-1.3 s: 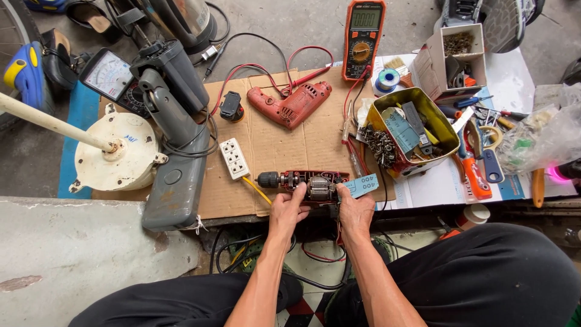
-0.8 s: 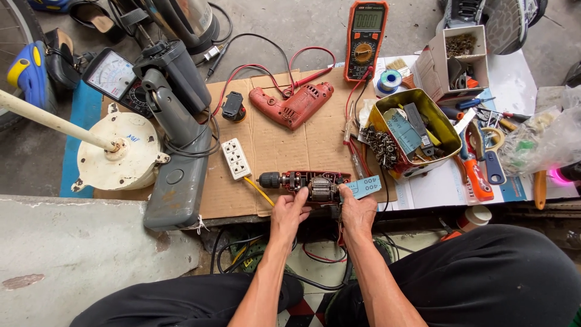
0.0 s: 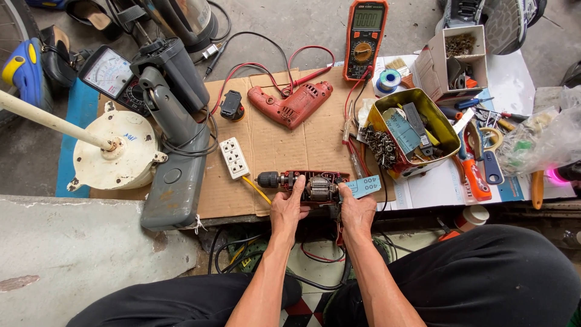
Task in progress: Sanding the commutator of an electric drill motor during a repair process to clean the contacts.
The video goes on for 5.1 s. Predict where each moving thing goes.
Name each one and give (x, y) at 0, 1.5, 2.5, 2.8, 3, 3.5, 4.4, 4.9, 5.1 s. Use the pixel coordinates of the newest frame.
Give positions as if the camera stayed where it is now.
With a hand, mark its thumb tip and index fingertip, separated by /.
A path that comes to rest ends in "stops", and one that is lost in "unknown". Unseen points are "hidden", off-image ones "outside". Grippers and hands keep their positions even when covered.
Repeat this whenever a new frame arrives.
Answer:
left hand: (304, 179)/(297, 195) (304, 184)/(298, 198) (307, 191)/(300, 198) (303, 192)/(299, 198) (301, 190)/(299, 199) (302, 177)/(299, 197) (307, 184)/(299, 197) (308, 182)/(298, 196) (308, 179)/(299, 196)

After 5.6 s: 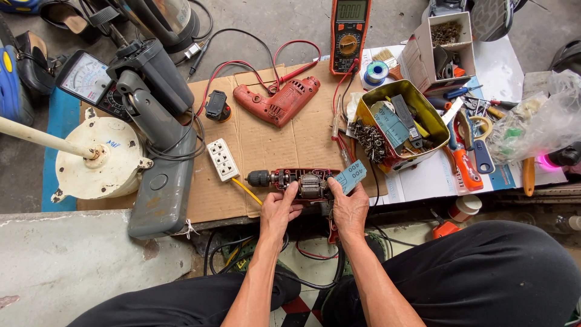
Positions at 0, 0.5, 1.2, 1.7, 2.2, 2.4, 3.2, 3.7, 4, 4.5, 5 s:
blue 400-grit sandpaper piece: (350, 176) (351, 175) (352, 175) (352, 175) (352, 175) (356, 175) (357, 202) (342, 220) (326, 239) (311, 229) (312, 229)
left hand: (298, 183)/(291, 196) (298, 183)/(291, 196) (297, 177)/(290, 194) (296, 182)/(290, 195) (297, 187)/(291, 196) (292, 189)/(290, 199) (240, 203)/(250, 241) (245, 202)/(255, 238) (292, 214)/(313, 234) (305, 226)/(305, 212) (304, 224)/(301, 210)
right hand: (328, 177)/(336, 184) (328, 177)/(337, 184) (327, 177)/(338, 184) (326, 178)/(336, 185) (326, 177)/(337, 184) (329, 177)/(338, 183) (339, 208)/(338, 205) (320, 220)/(318, 211) (320, 230)/(318, 213) (334, 212)/(325, 200) (316, 222)/(320, 210)

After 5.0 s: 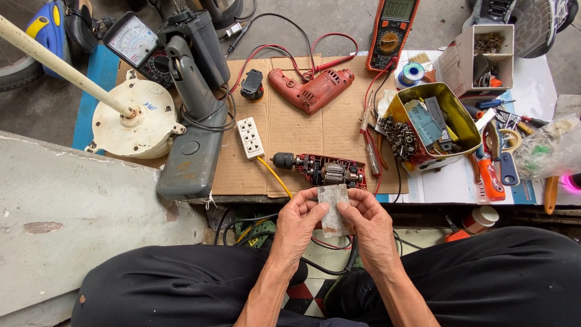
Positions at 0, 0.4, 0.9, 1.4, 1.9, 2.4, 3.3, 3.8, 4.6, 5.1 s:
blue 400-grit sandpaper piece: (334, 210) (335, 210) (334, 204) (346, 221) (364, 205) (364, 189) (360, 190) (360, 188) stops
left hand: (327, 204)/(324, 191) (327, 204)/(324, 193) (325, 195)/(329, 196) (333, 205)/(334, 206) (339, 195)/(343, 189) (302, 180)/(296, 182) (313, 168)/(307, 178) (317, 157)/(309, 176) (325, 154)/(308, 170) (327, 148)/(317, 167)
right hand: (340, 204)/(343, 194) (340, 205)/(341, 192) (328, 212)/(326, 192) (343, 205)/(338, 201) (356, 189)/(356, 191) (360, 177)/(362, 187) (353, 175)/(360, 183) (349, 171)/(359, 182) (352, 170)/(362, 181) (353, 168)/(368, 182)

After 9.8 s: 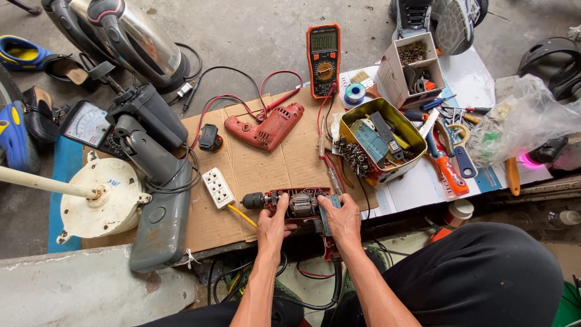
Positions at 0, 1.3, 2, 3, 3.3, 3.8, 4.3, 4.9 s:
blue 400-grit sandpaper piece: (328, 213) (328, 214) (329, 214) (329, 213) (329, 213) (349, 228) (317, 239) (308, 231)
left hand: (284, 195)/(281, 212) (282, 200)/(283, 210) (284, 193)/(282, 208) (287, 194)/(281, 210) (284, 204)/(282, 211) (273, 222)/(280, 225) (299, 246)/(309, 225) (297, 245)/(299, 227)
right hand: (321, 196)/(336, 211) (320, 196)/(328, 207) (320, 196)/(329, 205) (317, 198)/(328, 205) (316, 197)/(326, 206) (344, 207)/(347, 215) (322, 246)/(320, 240) (308, 250)/(303, 240)

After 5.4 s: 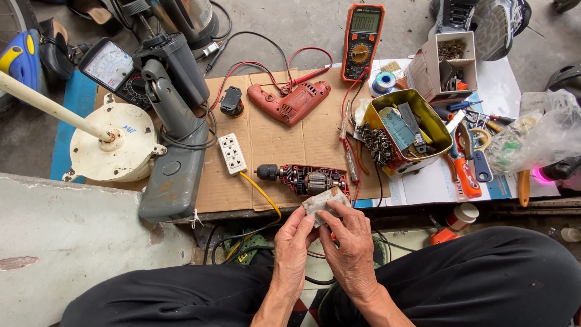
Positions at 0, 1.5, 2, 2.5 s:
blue 400-grit sandpaper piece: (325, 204) (356, 194) (351, 188) (341, 184)
right hand: (323, 223)/(321, 212) (352, 185)/(354, 184) (345, 183)/(347, 184) (338, 181)/(345, 189)

